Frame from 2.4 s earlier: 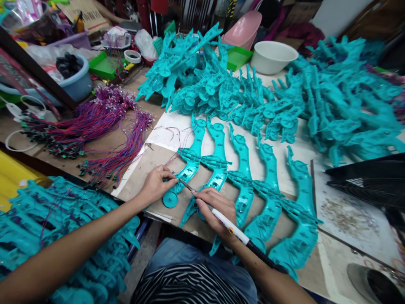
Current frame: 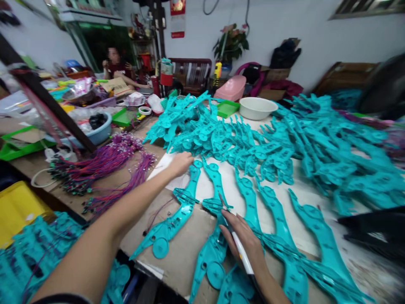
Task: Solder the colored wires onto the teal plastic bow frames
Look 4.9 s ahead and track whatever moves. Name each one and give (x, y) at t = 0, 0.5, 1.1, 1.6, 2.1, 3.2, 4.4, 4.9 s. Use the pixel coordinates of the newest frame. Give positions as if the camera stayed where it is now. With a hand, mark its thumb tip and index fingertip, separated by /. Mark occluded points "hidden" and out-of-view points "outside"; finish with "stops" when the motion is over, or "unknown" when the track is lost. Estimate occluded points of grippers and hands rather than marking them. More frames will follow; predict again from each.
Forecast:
white soldering iron: (239, 247) (239, 240) (237, 245) (237, 244) (237, 243) (238, 245) (274, 250) (303, 269)
red and blue wire lead: hidden hidden hidden (103, 159) (104, 155) (105, 147) (105, 132) (75, 110)
left hand: (191, 164)/(193, 167) (118, 171)/(122, 174) (104, 184)/(105, 193) (103, 156)/(96, 158) unknown
right hand: (224, 227)/(221, 211) (222, 226)/(221, 207) (219, 227)/(217, 208) (219, 227)/(218, 209) (221, 226)/(218, 210) (222, 226)/(219, 210) (250, 222)/(244, 209) (269, 221)/(265, 205)

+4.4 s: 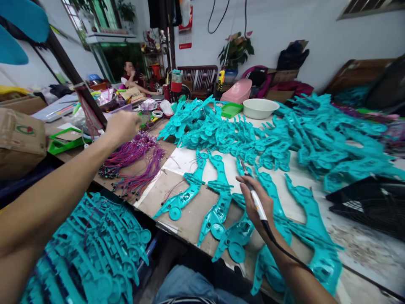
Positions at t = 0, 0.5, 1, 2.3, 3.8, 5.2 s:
white soldering iron: (257, 203) (270, 203) (280, 208) outside (287, 262) (282, 260)
red and blue wire lead: (142, 125) (134, 110) (211, 166) (221, 200) (224, 196) (224, 196)
left hand: (126, 100)/(133, 102) (132, 101)/(138, 107) (215, 158)/(205, 157) (227, 217)/(215, 215) (224, 208)/(222, 210) (223, 208)/(222, 210)
right hand: (241, 185)/(238, 179) (250, 177)/(249, 170) (234, 195)/(234, 177) outside (253, 228)/(245, 225) (250, 228)/(244, 225)

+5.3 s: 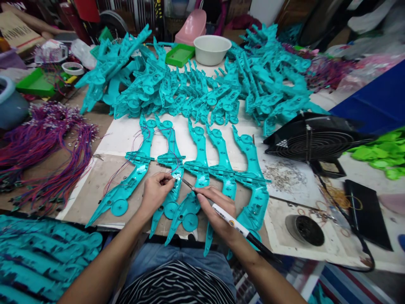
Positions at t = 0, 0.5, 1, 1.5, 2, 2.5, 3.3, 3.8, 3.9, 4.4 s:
white soldering iron: (226, 217) (234, 217) (240, 217) (225, 228) (222, 227) (221, 227) (221, 229) (224, 230) (225, 229) (239, 218)
left hand: (173, 179)/(174, 181) (173, 179)/(174, 181) (173, 177)/(173, 178) (164, 189)/(164, 192) (163, 190)/(163, 194) stops
right hand: (198, 194)/(192, 192) (205, 193)/(198, 189) (209, 192)/(203, 188) (194, 206)/(187, 204) (191, 207)/(184, 204) (192, 207)/(184, 205) (191, 209)/(184, 206) (194, 208)/(187, 205) (194, 207)/(187, 203) (208, 194)/(201, 189)

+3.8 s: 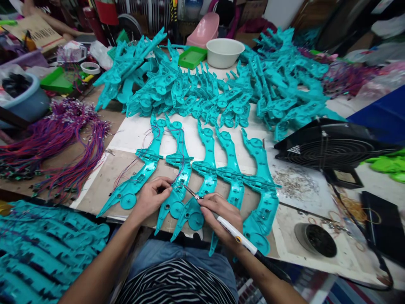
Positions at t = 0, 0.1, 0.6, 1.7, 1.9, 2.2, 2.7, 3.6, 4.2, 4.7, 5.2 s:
white soldering iron: (232, 231) (234, 230) (249, 220) (224, 197) (223, 197) (223, 195) (222, 189) (220, 189) stops
teal plastic bow frame: (182, 162) (182, 162) (182, 162) (146, 155) stops
red and blue wire lead: (182, 163) (182, 163) (181, 163) (148, 151) stops
left hand: (171, 188)/(171, 191) (171, 188)/(171, 191) (170, 189)/(169, 192) (136, 183)/(139, 163) (114, 167)/(116, 154) (81, 168)/(80, 173) (58, 160)/(60, 164) (95, 152)/(92, 157) (63, 131)/(70, 142) (68, 173)/(69, 171) (37, 172)/(44, 173)
right hand: (202, 207)/(195, 203) (203, 206)/(196, 202) (217, 194)/(210, 189) (205, 187)/(207, 170) (204, 186)/(206, 170) (205, 185)/(207, 168) (208, 187)/(208, 168) (205, 186)/(207, 170) stops

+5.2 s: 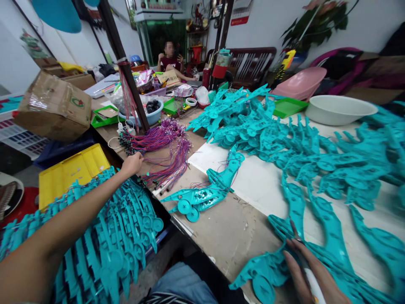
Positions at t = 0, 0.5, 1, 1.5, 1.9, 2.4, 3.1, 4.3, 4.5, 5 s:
white soldering iron: (312, 280) (312, 282) (314, 286) (313, 286) (313, 287) (313, 287) (313, 291) stops
red and blue wire lead: hidden hidden hidden hidden (169, 166) (172, 172) (169, 152) (186, 117) (186, 124) (185, 105)
left hand: (143, 159)/(144, 161) (160, 173)/(160, 168) (172, 182)/(168, 188) (164, 170)/(164, 172) (160, 167)/(161, 170) (164, 176)/(162, 178) (166, 151)/(166, 151) (190, 109)/(189, 108) (183, 103)/(183, 105) (182, 97)/(182, 97)
right hand: (285, 259)/(290, 235) (285, 258)/(290, 236) (285, 258)/(288, 238) (284, 258)/(288, 238) (285, 258)/(288, 238) (285, 258)/(287, 238) (285, 258)/(288, 238) (286, 259)/(288, 240) (286, 258)/(287, 240) (287, 259)/(284, 241)

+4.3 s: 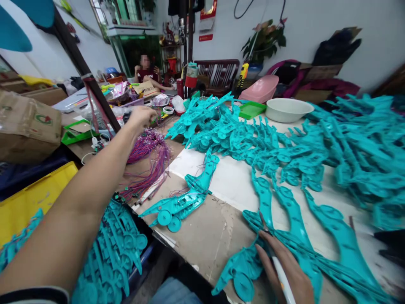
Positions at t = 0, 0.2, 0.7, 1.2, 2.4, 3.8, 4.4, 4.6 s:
white soldering iron: (281, 274) (281, 274) (280, 273) (330, 291) (291, 240) outside outside outside
teal plastic bow frame: (264, 225) (264, 225) (264, 225) (264, 225) (261, 232) stops
red and blue wire lead: (157, 127) (158, 133) (154, 116) (208, 112) (253, 238) (253, 220) stops
left hand: (159, 118)/(158, 118) (152, 114)/(152, 116) (150, 108)/(150, 108) (199, 116)/(194, 117) (266, 256)/(246, 257) (240, 259)/(240, 262) stops
right hand: (257, 247)/(258, 229) (257, 246)/(257, 229) (258, 247)/(255, 230) (294, 240)/(288, 221) (268, 217)/(255, 214) outside outside outside

